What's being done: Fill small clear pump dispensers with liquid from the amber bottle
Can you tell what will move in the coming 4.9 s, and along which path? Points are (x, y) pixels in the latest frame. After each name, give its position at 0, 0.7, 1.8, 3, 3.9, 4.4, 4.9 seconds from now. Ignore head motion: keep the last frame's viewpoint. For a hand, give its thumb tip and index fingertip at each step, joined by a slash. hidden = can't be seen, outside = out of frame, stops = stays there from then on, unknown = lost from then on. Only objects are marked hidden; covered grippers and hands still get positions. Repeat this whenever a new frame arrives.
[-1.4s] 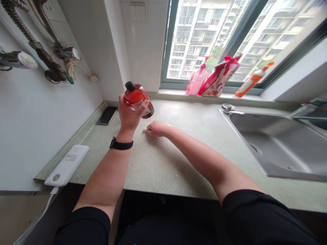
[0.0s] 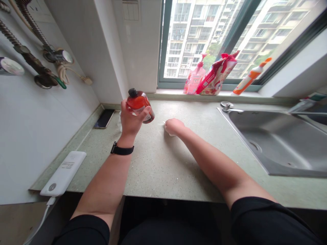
amber bottle: (141, 107) (137, 106) (149, 115) stops
black bottle cap: (133, 93) (133, 95) (147, 105) stops
white paper tissue: (168, 130) (149, 137) (182, 138) (182, 134) (179, 139) (180, 140) (181, 134)
left hand: (149, 108)/(134, 101) (147, 109)/(131, 98) (175, 128)/(168, 125) (175, 133)/(175, 134) (180, 138)/(176, 141) (180, 134)/(177, 139) (184, 139)/(178, 137)
right hand: (167, 127)/(167, 128) (146, 134)/(150, 139) (185, 131)/(184, 133) (188, 134)/(190, 132) (180, 138)/(179, 135) (183, 135)/(184, 138) (185, 132)/(186, 136)

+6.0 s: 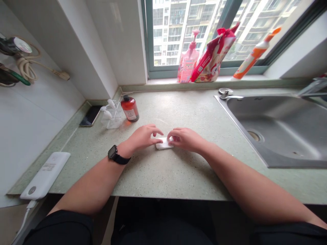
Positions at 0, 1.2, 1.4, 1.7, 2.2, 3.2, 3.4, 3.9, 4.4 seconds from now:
amber bottle: (130, 110) (130, 109) (131, 110) (146, 115) (154, 119) (157, 122) stops
black bottle cap: (126, 98) (127, 99) (128, 99) (145, 102) (155, 108) (156, 111) stops
left hand: (162, 142)/(162, 138) (136, 111)/(123, 102) (137, 112)/(127, 105) (152, 118)/(141, 108) (160, 125)/(151, 113) (161, 126)/(155, 115) stops
right hand: (170, 143)/(169, 141) (169, 137)/(168, 137) (169, 134)/(171, 136) (172, 125)/(173, 126) (153, 108)/(156, 107) (159, 112)/(154, 115) (160, 112)/(157, 108) (161, 111)/(160, 105) (156, 115)/(154, 111)

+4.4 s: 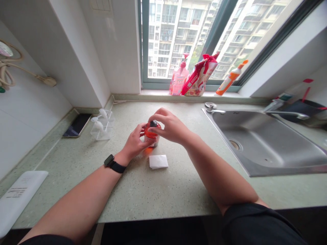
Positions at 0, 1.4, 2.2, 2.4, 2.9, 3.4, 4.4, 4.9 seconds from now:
amber bottle: (152, 135) (154, 132) (174, 122) stops
black bottle cap: (153, 124) hidden (189, 133) stops
clear square dispenser bottle: (102, 133) (102, 133) (102, 133) (102, 133) (102, 133) (100, 132) (159, 143) (160, 145)
white pump head with tube: (97, 123) (97, 123) (97, 123) (97, 123) (97, 123) (96, 125) (169, 138) (168, 139)
left hand: (156, 140)/(151, 126) (158, 139)/(150, 123) (177, 128)/(171, 114) (174, 128)/(167, 111) (76, 114)/(69, 112) (110, 133)/(96, 125) (167, 152)/(161, 136) (166, 153)/(162, 139)
right hand: (151, 128)/(149, 124) (186, 130)/(186, 129) (185, 137)/(185, 133) (184, 133)/(187, 131) (179, 133)/(183, 142) (169, 144)/(170, 149) (165, 145)/(167, 139) (164, 144)/(167, 139)

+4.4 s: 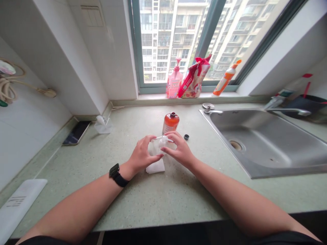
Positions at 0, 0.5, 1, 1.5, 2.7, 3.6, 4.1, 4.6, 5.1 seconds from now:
white pump head with tube: (165, 141) (163, 142) (164, 141) (164, 141) (167, 141) (176, 137) (181, 136) (181, 137) (202, 135)
left hand: (163, 155)/(157, 139) (163, 156)/(158, 142) (161, 156)/(158, 141) (162, 156)/(159, 141) (163, 156)/(159, 141) (161, 154)/(158, 138) (159, 150)/(155, 136) stops
right hand: (160, 148)/(163, 142) (159, 148)/(163, 142) (163, 145)/(165, 140) (161, 147)/(162, 138) (163, 147)/(163, 139) (170, 144)/(168, 134) (176, 141)/(178, 135) (179, 139)/(177, 136) (198, 137)/(196, 136)

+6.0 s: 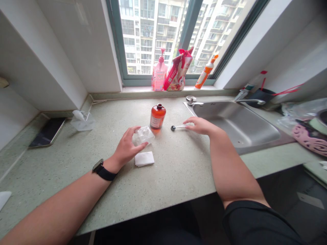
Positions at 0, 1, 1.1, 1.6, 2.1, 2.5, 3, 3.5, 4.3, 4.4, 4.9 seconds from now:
clear square dispenser bottle: (144, 137) (137, 131) (137, 130) (138, 131) (137, 130) (135, 131) stops
left hand: (146, 143)/(141, 129) (139, 136)/(134, 125) (139, 136)/(134, 125) (139, 136)/(134, 125) (140, 138)/(132, 124) (143, 138)/(133, 124) stops
right hand: (184, 127)/(182, 126) (162, 123)/(165, 111) (159, 123)/(162, 111) (149, 122)/(155, 111) (151, 124)/(155, 111) (154, 123)/(154, 110) (155, 123)/(153, 112) (156, 123)/(152, 111) stops

